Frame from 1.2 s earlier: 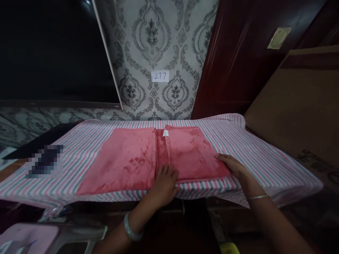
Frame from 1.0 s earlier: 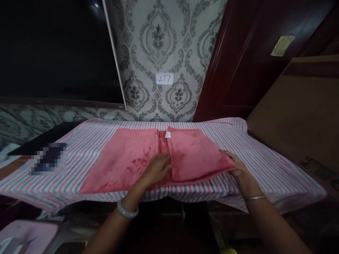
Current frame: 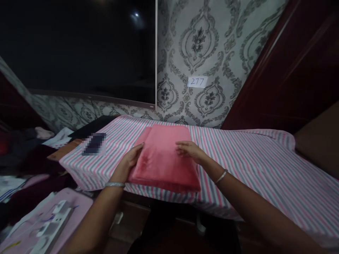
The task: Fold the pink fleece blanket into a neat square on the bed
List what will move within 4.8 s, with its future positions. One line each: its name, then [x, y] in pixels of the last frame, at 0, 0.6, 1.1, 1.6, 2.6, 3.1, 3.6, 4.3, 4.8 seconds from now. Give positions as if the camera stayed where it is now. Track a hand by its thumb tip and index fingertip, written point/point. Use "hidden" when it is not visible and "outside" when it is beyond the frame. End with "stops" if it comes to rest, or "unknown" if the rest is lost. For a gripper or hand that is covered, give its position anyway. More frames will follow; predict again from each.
pink fleece blanket: [165, 157] [161, 155] [161, 155] [166, 152] [207, 164] [204, 163] [201, 161] [205, 148] [201, 157]
left hand: [147, 146]/[151, 147] [143, 148]/[144, 142] [140, 144]/[137, 144] [146, 138]/[142, 133] [174, 144]/[168, 147] [170, 148]/[165, 149] [174, 144]/[171, 145] [173, 144]/[167, 142] [178, 130]/[173, 123]
right hand: [175, 148]/[176, 144] [189, 151]/[188, 147] [183, 153]/[185, 157] [186, 147]/[184, 141] [245, 181]/[242, 175] [235, 187]/[239, 177] [235, 176]/[227, 176] [239, 160]/[236, 156] [240, 143]/[241, 138]

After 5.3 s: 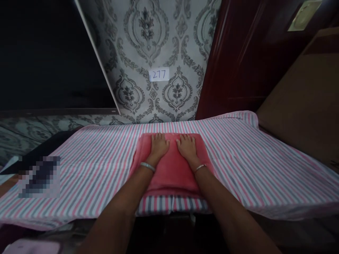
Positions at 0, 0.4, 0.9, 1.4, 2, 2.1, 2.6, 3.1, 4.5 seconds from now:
left hand: [168, 139]/[164, 133] [168, 140]/[164, 136] [161, 139]/[156, 136] [151, 138]/[148, 135] [182, 172]/[176, 156] [179, 172]/[174, 156] [148, 171]/[144, 161] [178, 139]/[177, 134] [156, 135]/[151, 135]
right hand: [178, 138]/[180, 134] [178, 141]/[180, 136] [178, 141]/[180, 137] [178, 140]/[180, 135] [182, 160]/[179, 150] [182, 159]/[179, 149] [182, 157]/[180, 147] [182, 136]/[181, 133] [189, 139]/[191, 134]

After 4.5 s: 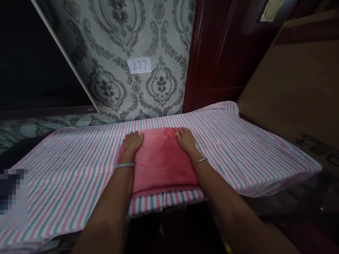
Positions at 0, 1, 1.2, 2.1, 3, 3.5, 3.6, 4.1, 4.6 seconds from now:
pink fleece blanket: [160, 159] [160, 159] [160, 159] [158, 161] [151, 140] [162, 171] stops
left hand: [142, 133]/[138, 134] [161, 177]/[160, 159] [161, 178]/[160, 160] [136, 191]/[135, 170] [84, 130]/[90, 110] [128, 139]/[125, 134] [135, 135]/[132, 129] [155, 139]/[151, 142] [147, 137]/[148, 138]
right hand: [177, 133]/[178, 129] [173, 170]/[172, 155] [174, 171]/[172, 156] [191, 183]/[186, 166] [215, 114]/[210, 100] [186, 128]/[186, 129] [185, 125]/[183, 125] [168, 136]/[167, 139] [168, 135]/[167, 139]

